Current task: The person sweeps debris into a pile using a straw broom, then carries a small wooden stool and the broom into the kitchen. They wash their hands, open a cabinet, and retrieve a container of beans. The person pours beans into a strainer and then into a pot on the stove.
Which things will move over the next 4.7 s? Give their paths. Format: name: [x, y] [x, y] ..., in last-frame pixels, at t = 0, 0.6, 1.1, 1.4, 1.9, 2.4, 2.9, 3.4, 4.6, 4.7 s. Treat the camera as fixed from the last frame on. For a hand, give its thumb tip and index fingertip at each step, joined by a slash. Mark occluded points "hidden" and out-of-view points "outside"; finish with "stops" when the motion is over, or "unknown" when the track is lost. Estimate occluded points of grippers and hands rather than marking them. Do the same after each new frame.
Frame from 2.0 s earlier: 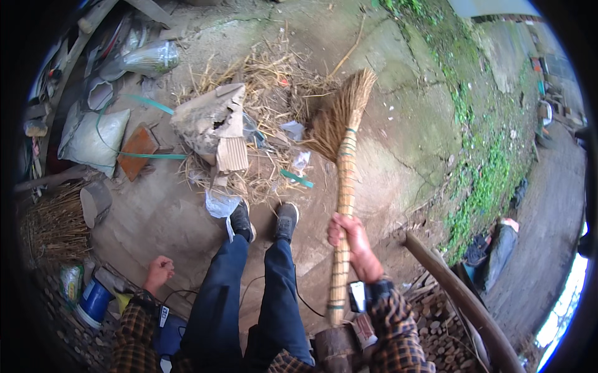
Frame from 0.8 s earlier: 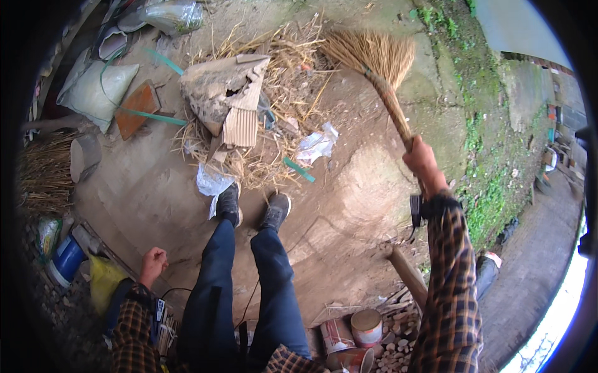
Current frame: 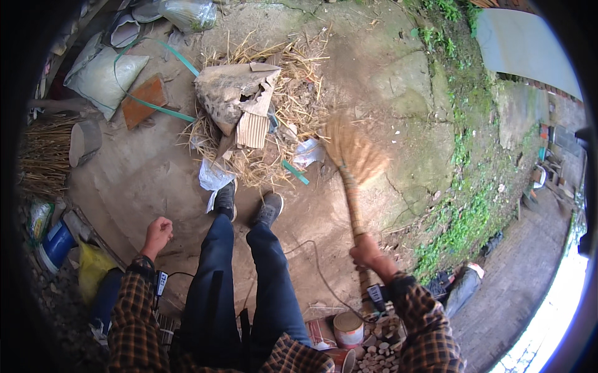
straw broom: [351, 186] [322, 175] [312, 170] [300, 176] [265, 163] [297, 162] [340, 156] [323, 191] [377, 195] [377, 201]
pile of straw and cardboard debris: [254, 112] [254, 112] [257, 109] [260, 106] [233, 101] [236, 104] [244, 108] [245, 122] [247, 110] [247, 110]
left hand: [170, 225]/[170, 226] [192, 181]/[190, 180] [218, 143]/[210, 131] [216, 145]/[208, 131] [209, 144]/[206, 135] [210, 143]/[202, 130] [185, 218]/[174, 209] [221, 260]/[214, 253] [165, 261]/[163, 256] [166, 260]/[164, 254]
right hand: [352, 250]/[356, 250] [323, 246]/[328, 249] [313, 234]/[320, 237] [305, 221]/[315, 223] [264, 239]/[274, 247] [309, 246]/[317, 251] [328, 213]/[334, 213] [348, 273]/[351, 266] [384, 311]/[395, 311] [383, 314]/[393, 314]

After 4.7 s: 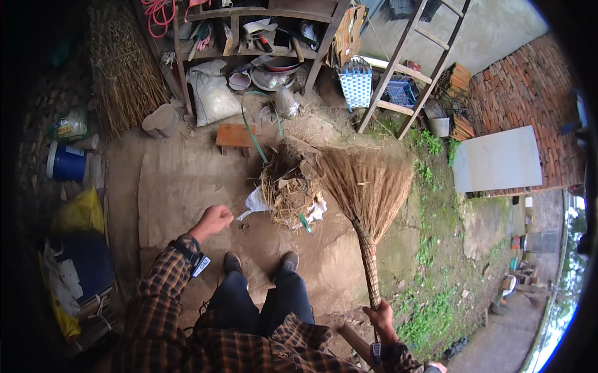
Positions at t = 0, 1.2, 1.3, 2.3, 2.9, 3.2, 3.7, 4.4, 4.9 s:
straw broom: [365, 224] [381, 245] [375, 245] [360, 274] [399, 227] [420, 162] [404, 162] [410, 149] [421, 158]
left hand: [231, 219]/[228, 217] [353, 216]/[350, 198] [348, 211]/[349, 209] [323, 145]/[318, 134] [215, 220]/[214, 221] [216, 245]/[216, 247] [267, 290]/[265, 295] [274, 298]/[272, 303] [288, 285]/[286, 291]
right hand: [363, 309]/[370, 310] [358, 345]/[364, 346] [359, 345]/[364, 344] [354, 344]/[357, 343] [386, 261]/[386, 265] [409, 191]/[408, 194] [420, 196]/[422, 200] [419, 173]/[421, 178] [445, 183]/[447, 192]

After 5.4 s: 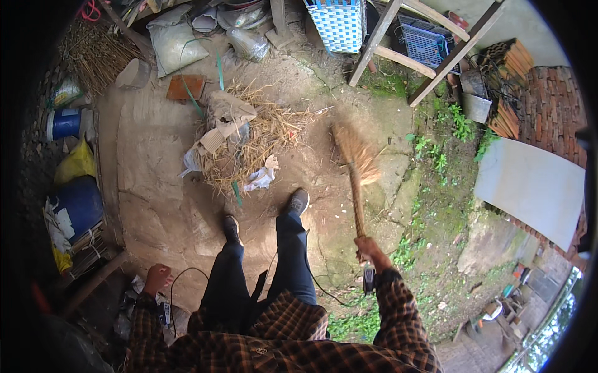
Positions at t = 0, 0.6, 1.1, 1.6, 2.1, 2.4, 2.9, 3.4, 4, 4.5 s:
straw broom: [355, 177] [300, 220] [280, 248] [288, 265] [242, 270] [217, 257] [217, 237] [214, 227] [165, 228] [167, 224]
left hand: [169, 268]/[169, 270] [143, 275]/[144, 277] [155, 289]/[155, 290] [143, 288]/[142, 289] [111, 237]/[112, 237] [96, 199]/[96, 203] [117, 138]/[116, 140] [181, 96]/[180, 95] [226, 103]/[227, 101] [222, 87]/[224, 87]
right hand: [357, 238]/[359, 247] [286, 273]/[289, 276] [296, 300]/[299, 305] [304, 301]/[304, 307] [244, 291]/[242, 297] [213, 280]/[211, 284] [199, 257]/[197, 261] [168, 247]/[166, 249] [148, 222]/[142, 221] [146, 218]/[144, 217]

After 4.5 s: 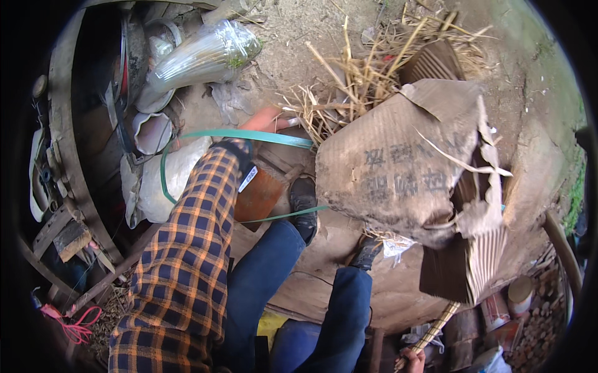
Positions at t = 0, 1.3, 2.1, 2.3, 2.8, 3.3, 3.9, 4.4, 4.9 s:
straw broom: [436, 326] hidden [472, 368] [448, 350] [416, 351] outside hidden hidden hidden
small wooden stool: [259, 198] [259, 198] [259, 198] [259, 198] [273, 210] [216, 314] outside hidden hidden
large metal scissors: [292, 119] outside outside [387, 368] [381, 356] outside hidden hidden hidden
left hand: [279, 124]/[279, 119] outside [270, 287]/[262, 274] [243, 221]/[228, 199] [258, 217]/[252, 199] [217, 294]/[208, 277] outside unknown
right hand: [410, 351]/[406, 352] outside outside outside outside outside unknown

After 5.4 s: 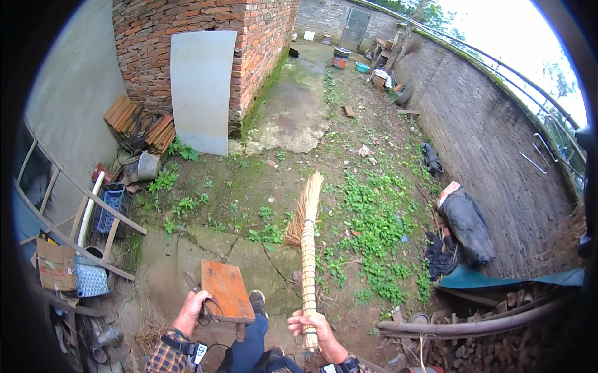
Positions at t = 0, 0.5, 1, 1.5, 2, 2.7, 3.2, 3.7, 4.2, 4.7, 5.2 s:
straw broom: [307, 242] [369, 222] [359, 172] [341, 94] [340, 101] [350, 68] [341, 53] [332, 40] [327, 34] [317, 33] [299, 27]
small wooden stool: [225, 292] [207, 199] [261, 122] [289, 85] [296, 67] [307, 54] [313, 44] [318, 35] [317, 30] [314, 27] [299, 24]
large metal scissors: [200, 297] [188, 212] [245, 126] [276, 84] [287, 63] [301, 52] [307, 43] [312, 34] [313, 30] [311, 27] [299, 25]
left hand: [209, 294]/[212, 295] [191, 197]/[190, 202] [246, 120]/[245, 122] [278, 83]/[277, 86] [289, 63]/[287, 65] [302, 51]/[300, 54] [308, 42]/[307, 43] [314, 33]/[313, 35] [314, 30]/[313, 31] [313, 26]/[312, 28] [302, 25]/[301, 26]
right hand: [302, 317]/[296, 313] [378, 219]/[377, 222] [377, 165]/[376, 165] [336, 103]/[335, 106] [345, 105]/[344, 106] [348, 73]/[349, 74] [343, 56]/[344, 56] [336, 44]/[337, 44] [333, 36]/[333, 36] [322, 34]/[323, 34] [299, 26]/[300, 26]

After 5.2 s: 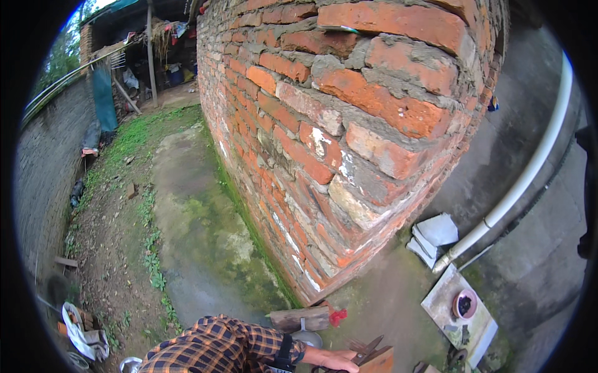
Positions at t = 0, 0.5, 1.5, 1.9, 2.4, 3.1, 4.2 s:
straw broom: [365, 365] [450, 298] [424, 180] [393, 139] [384, 120] [400, 111] [424, 104]
small wooden stool: [376, 362] [444, 321] [416, 189] [375, 172] [366, 122] [390, 107] [417, 105]
large metal scissors: [363, 354] [428, 320] [411, 196] [375, 180] [358, 117] [381, 103] [410, 102]
left hand: [351, 372]/[352, 370] [436, 326]/[433, 326] [417, 194]/[410, 196] [375, 175]/[371, 179] [362, 119]/[361, 121] [384, 103]/[384, 106] [412, 103]/[412, 104]
right hand: [375, 372]/outside [442, 337]/[445, 340] [442, 203]/[445, 204] [401, 149]/[404, 149] [389, 127]/[392, 129] [401, 115]/[402, 116] [428, 106]/[427, 108]

